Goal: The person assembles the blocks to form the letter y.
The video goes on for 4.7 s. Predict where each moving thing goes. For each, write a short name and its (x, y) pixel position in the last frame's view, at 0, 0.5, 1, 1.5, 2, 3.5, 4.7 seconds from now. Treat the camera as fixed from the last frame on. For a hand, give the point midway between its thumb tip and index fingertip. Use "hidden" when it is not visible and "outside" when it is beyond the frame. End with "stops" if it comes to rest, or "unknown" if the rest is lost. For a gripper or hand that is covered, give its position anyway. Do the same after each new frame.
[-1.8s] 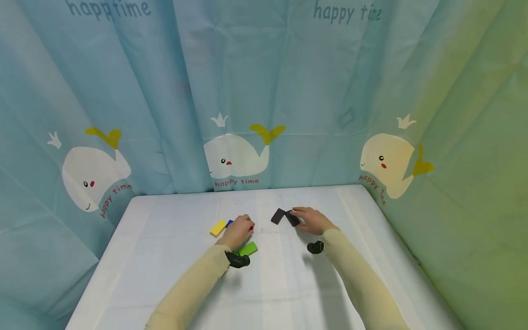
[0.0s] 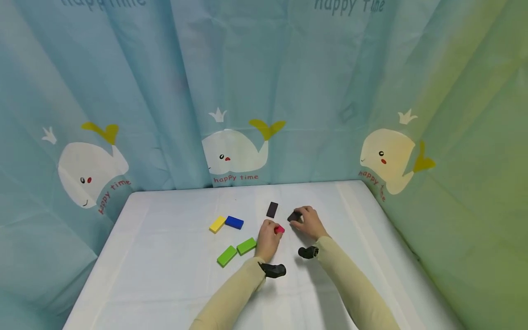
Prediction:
right hand: (304, 217) (301, 218) (301, 219) (301, 219) (300, 219) (295, 224) (295, 222)

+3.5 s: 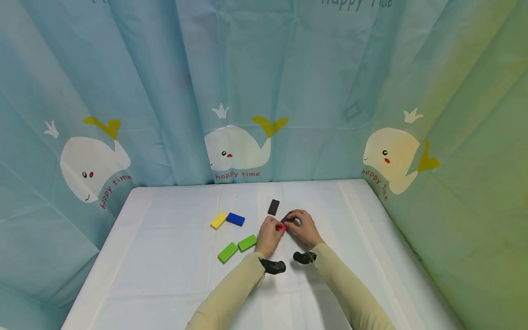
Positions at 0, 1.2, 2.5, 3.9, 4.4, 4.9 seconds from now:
dark brown rectangular block: (274, 207) (274, 207) (274, 207) (285, 205) (295, 202) (301, 205)
right hand: (297, 222) (297, 220) (288, 206) (295, 206) (306, 202) (310, 206)

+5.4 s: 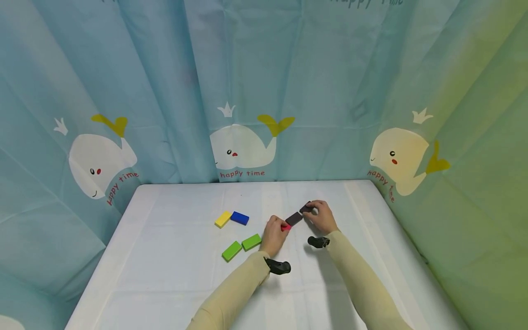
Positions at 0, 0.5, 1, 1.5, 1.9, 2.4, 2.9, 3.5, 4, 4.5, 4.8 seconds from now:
left hand: (299, 228) (298, 228) (298, 228) (298, 228) (298, 228) (298, 228) (298, 228) (298, 227) (295, 222) (256, 205) (253, 210)
right hand: (316, 211) (315, 212) (313, 210) (313, 211) (312, 211) (312, 211) (312, 211) (313, 210) (311, 212) (299, 221) (299, 222)

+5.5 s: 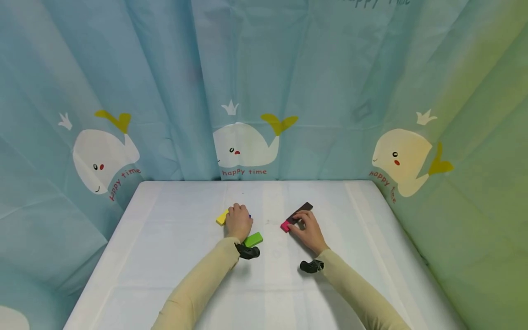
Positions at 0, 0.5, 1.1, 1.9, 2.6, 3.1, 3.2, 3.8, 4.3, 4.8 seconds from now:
blue rectangular block: (247, 216) (245, 216) (252, 215) (272, 215) (275, 217) stops
left hand: (258, 215) (255, 219) (262, 214) (285, 216) (287, 216) (288, 217) (289, 217) (290, 217) (289, 217) (282, 213)

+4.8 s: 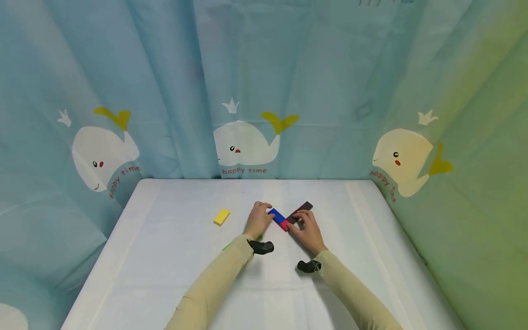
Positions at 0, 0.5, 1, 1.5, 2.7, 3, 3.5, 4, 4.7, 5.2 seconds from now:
yellow rectangular block: (222, 216) (225, 213) (232, 215) (235, 209) (256, 205) (259, 204) (261, 205) (266, 206) stops
left hand: (282, 212) (236, 211) (242, 215) (245, 209) (267, 204) (270, 205) (272, 204) (277, 205) stops

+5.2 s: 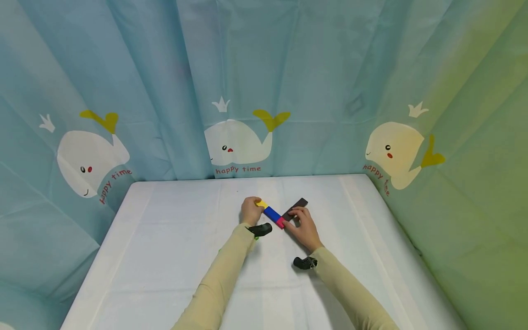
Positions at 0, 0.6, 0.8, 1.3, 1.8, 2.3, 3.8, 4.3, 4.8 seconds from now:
green rectangular block: (257, 238) (257, 238) (257, 238) (257, 238) (250, 238) (243, 222) (268, 237) (271, 235) (272, 234)
left hand: (272, 204) (270, 203) (264, 218) (254, 237) (263, 241) (257, 223) (279, 238) (282, 235) (282, 234)

